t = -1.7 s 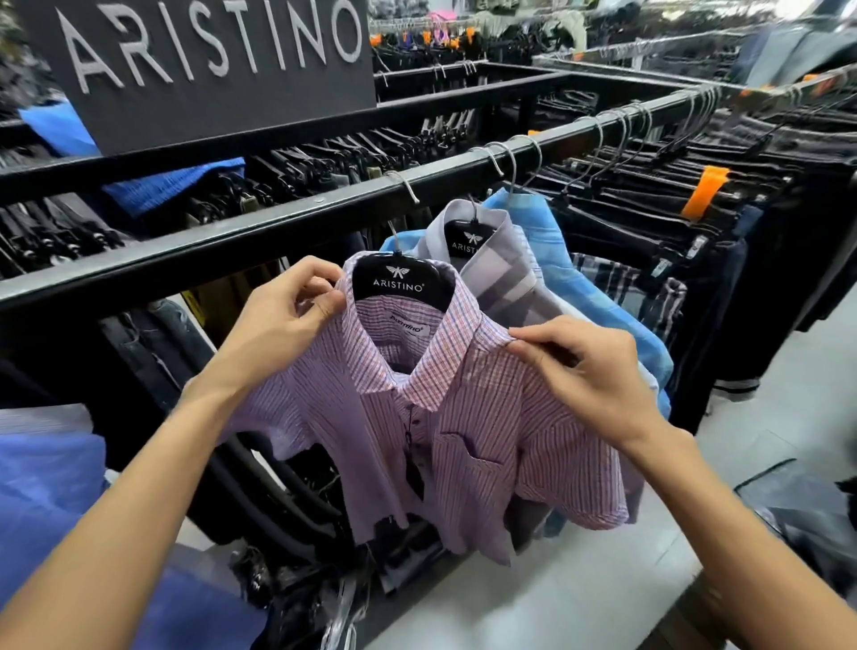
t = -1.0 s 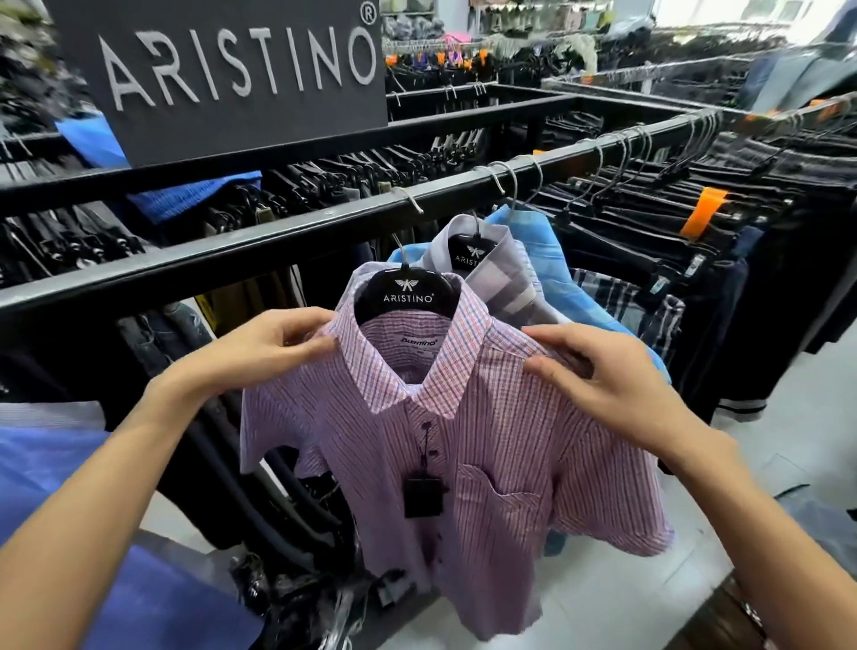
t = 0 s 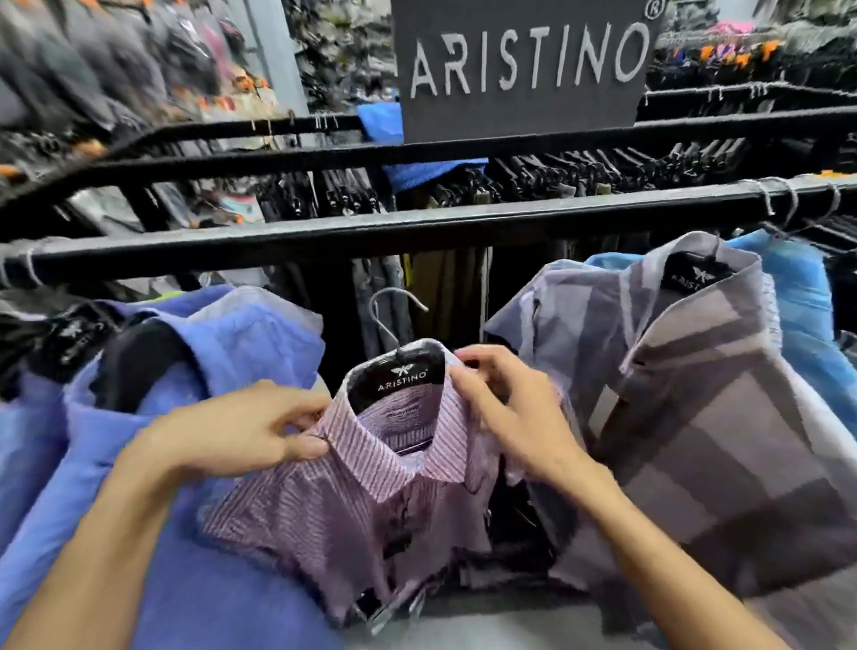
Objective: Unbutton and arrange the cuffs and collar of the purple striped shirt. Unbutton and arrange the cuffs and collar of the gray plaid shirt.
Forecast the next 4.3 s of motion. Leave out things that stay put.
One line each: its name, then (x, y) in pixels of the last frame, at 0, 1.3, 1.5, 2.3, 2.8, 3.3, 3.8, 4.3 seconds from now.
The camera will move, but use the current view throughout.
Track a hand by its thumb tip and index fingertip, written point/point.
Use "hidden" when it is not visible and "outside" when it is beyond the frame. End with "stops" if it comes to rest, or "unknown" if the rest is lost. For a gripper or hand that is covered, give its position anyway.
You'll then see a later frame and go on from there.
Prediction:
purple striped shirt on hanger: (375, 496) (243, 525) (218, 537) (217, 487) stops
gray plaid shirt on hanger: (696, 429) (696, 429) (696, 429) (725, 496) (748, 473) (635, 484) (543, 487) (553, 485)
left hand: (333, 449)/(343, 438) (66, 446)/(67, 373) (66, 459)/(87, 404) (615, 404)/(634, 366) (680, 338)/(682, 357) (612, 359)/(609, 340) (517, 368)/(544, 348) (530, 406)/(528, 405)
right hand: (456, 372)/(456, 358) (137, 350)/(160, 369) (109, 350)/(138, 374) (678, 324)/(684, 286) (738, 328)/(730, 276) (620, 351)/(593, 278) (589, 317)/(604, 315) (596, 332)/(608, 332)

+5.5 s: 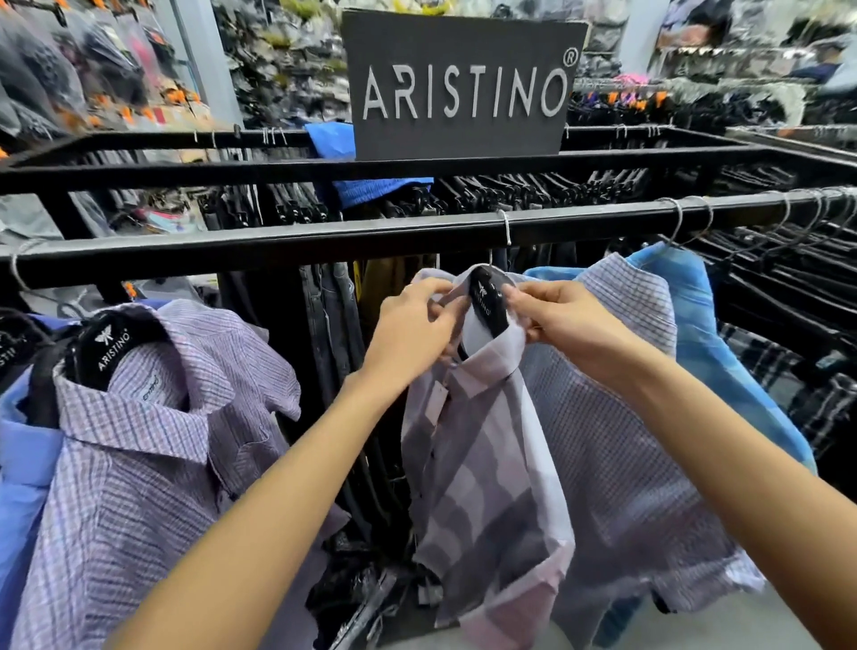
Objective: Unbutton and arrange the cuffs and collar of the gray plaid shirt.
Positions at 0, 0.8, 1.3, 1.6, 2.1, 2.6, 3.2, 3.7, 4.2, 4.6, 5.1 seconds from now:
gray plaid shirt on hanger: (482, 469) (528, 430) (530, 427) (545, 431) (537, 451) (512, 452) (556, 444) (533, 434) (543, 435) (538, 430) (537, 427)
left hand: (461, 296)/(460, 292) (451, 270)/(437, 294) (467, 299)/(452, 287) (435, 265)/(442, 257) (459, 307)/(457, 280) (381, 336)/(414, 309) (358, 427)/(372, 426) (354, 455)/(348, 418) (393, 490)/(388, 477) (398, 503)/(395, 499) (394, 499)/(394, 496)
right hand: (502, 289)/(503, 318) (510, 263)/(483, 295) (514, 318)/(509, 306) (529, 317)/(536, 315) (535, 349)/(540, 296) (625, 408)/(623, 359) (357, 443)/(364, 438) (376, 452)/(378, 441) (396, 473)/(381, 455) (395, 469)/(387, 459) (403, 475)/(392, 462)

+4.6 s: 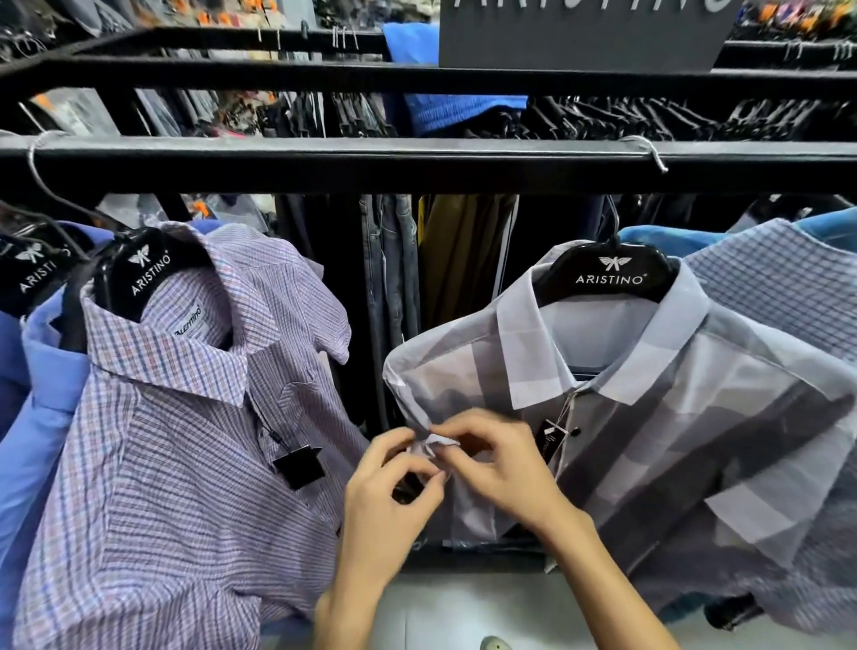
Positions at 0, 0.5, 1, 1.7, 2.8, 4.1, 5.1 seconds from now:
gray plaid shirt on hanger: (616, 429) (615, 425) (613, 427) (608, 426) (586, 426) (614, 501) (552, 477)
left hand: (438, 477)/(437, 475) (435, 471)/(436, 471) (436, 482)/(440, 477) (403, 477)/(410, 459) (449, 506)/(454, 491) outside (382, 528)/(376, 532)
right hand: (440, 442)/(432, 429) (448, 449)/(438, 433) (462, 460)/(455, 437) (431, 482)/(423, 466) (475, 500)/(483, 502) (486, 609)/(491, 596) (461, 592)/(451, 575)

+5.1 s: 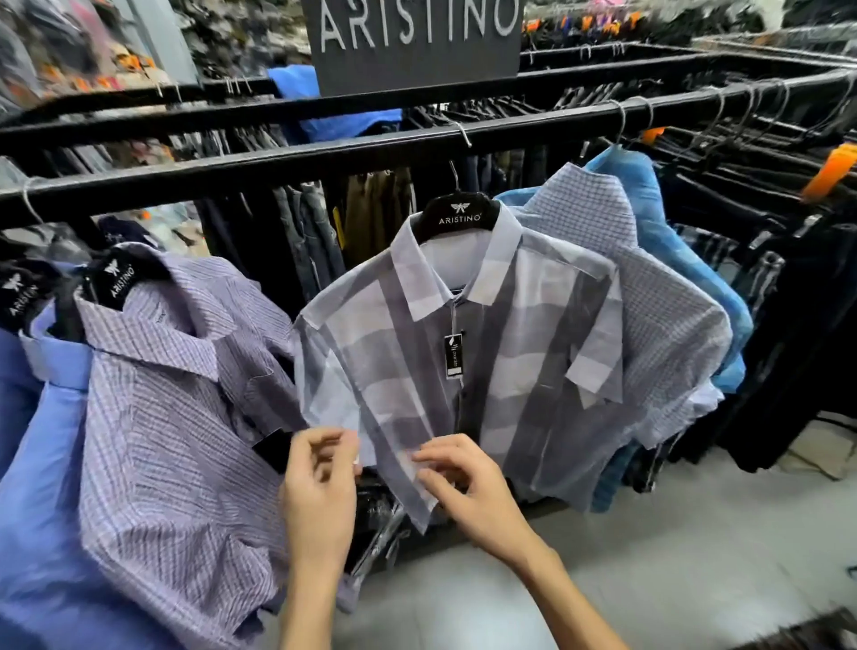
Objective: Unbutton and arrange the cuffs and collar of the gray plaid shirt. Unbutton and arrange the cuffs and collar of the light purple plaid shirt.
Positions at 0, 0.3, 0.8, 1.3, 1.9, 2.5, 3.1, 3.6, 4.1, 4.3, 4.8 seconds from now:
gray plaid shirt on hanger: (462, 362) (450, 341) (476, 337) (450, 366) (355, 392) (290, 446) (268, 447) (239, 410) stops
light purple plaid shirt on hanger: (649, 335) (649, 335) (649, 335) (649, 335) (649, 335) (649, 335) (649, 335) (649, 335) (583, 342) (573, 332) (528, 328)
left hand: (352, 434)/(346, 435) (390, 352)/(404, 338) (417, 201)/(425, 201) (410, 209)/(412, 214) (301, 300)/(272, 321) (235, 301)/(220, 303) (163, 348)/(129, 299) (392, 304)/(392, 274) (609, 285)/(607, 274) (612, 277)/(608, 291) (572, 327)/(571, 340)
right hand: (422, 470)/(412, 459) (487, 356)/(484, 335) (504, 233)/(506, 227) (459, 280)/(455, 278) (366, 245)/(355, 229) (238, 287)/(225, 252) (132, 304)/(130, 256) (420, 284)/(414, 245) (627, 270)/(629, 244) (621, 281)/(605, 249) (576, 327)/(561, 325)

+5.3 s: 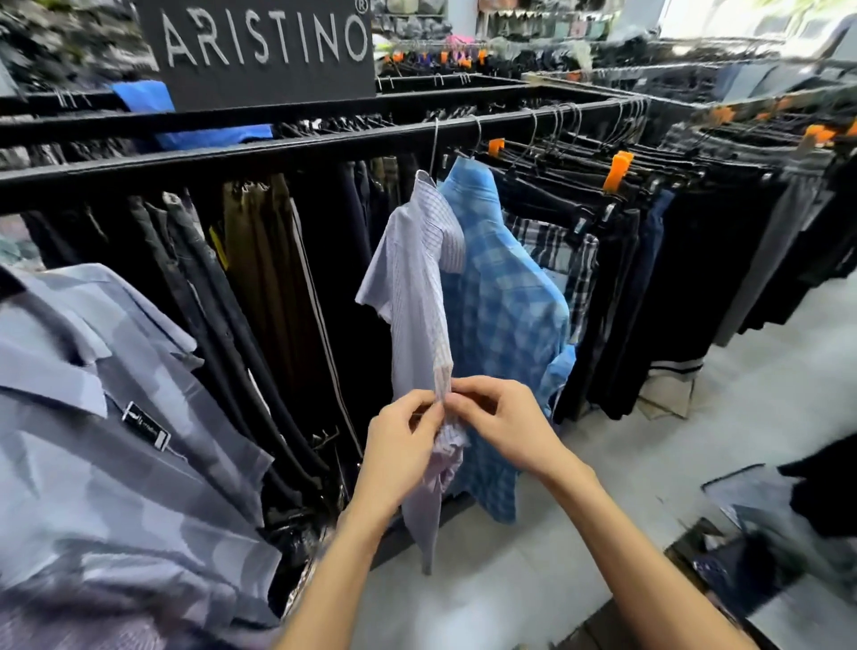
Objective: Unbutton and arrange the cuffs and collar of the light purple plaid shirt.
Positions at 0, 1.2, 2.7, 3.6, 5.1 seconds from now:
light purple plaid shirt on hanger: (422, 348) (449, 370) (453, 368) (449, 369) (433, 343)
left hand: (441, 403)/(453, 402) (486, 487)/(492, 477) (489, 537)/(498, 543) (452, 488)/(467, 511) (443, 510)/(459, 506)
right hand: (449, 396)/(440, 388) (499, 501)/(500, 498) (517, 524)/(526, 522) (492, 523)/(515, 533) (472, 482)/(465, 463)

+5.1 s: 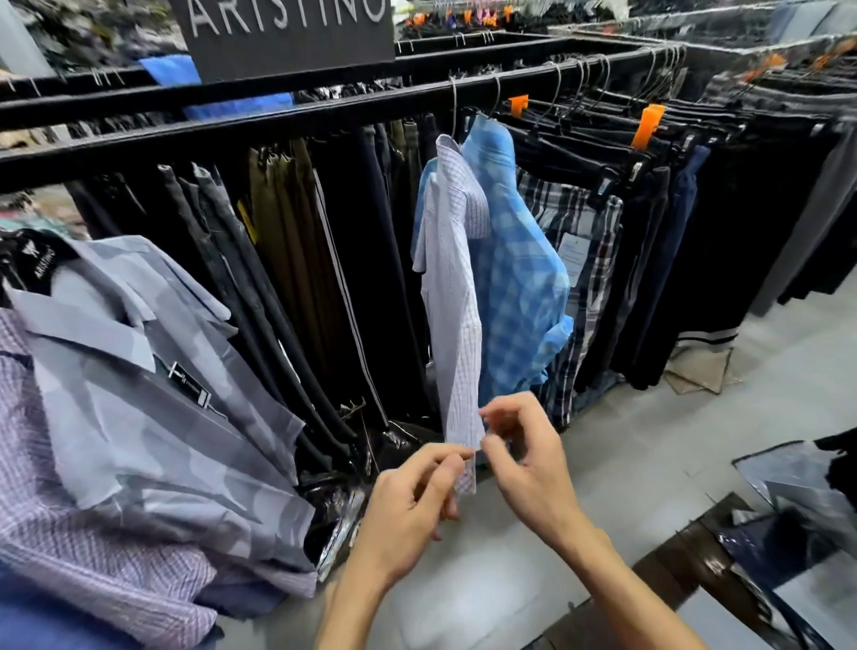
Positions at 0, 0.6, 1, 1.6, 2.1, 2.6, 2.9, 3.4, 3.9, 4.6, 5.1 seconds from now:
light purple plaid shirt on hanger: (453, 308) (451, 293) (476, 277) (412, 254) (409, 266) (412, 266) (405, 276) (419, 269) (414, 267) (397, 260) (405, 267)
left hand: (461, 458)/(476, 456) (451, 305)/(465, 294) (441, 229)/(455, 213) (392, 193)/(390, 179) (384, 193)/(374, 199) (373, 195)/(365, 207) (394, 220)/(398, 212) (376, 197)/(374, 203) (372, 211)/(370, 206) (396, 191)/(391, 198) (373, 204)/(378, 196)
right hand: (490, 436)/(482, 417) (447, 266)/(456, 248) (466, 221)/(469, 173) (402, 212)/(399, 165) (417, 208)/(419, 208) (449, 226)/(430, 224) (444, 223)/(439, 217) (443, 220)/(438, 212) (435, 220)/(433, 217) (425, 234)/(415, 232) (425, 234)/(428, 239)

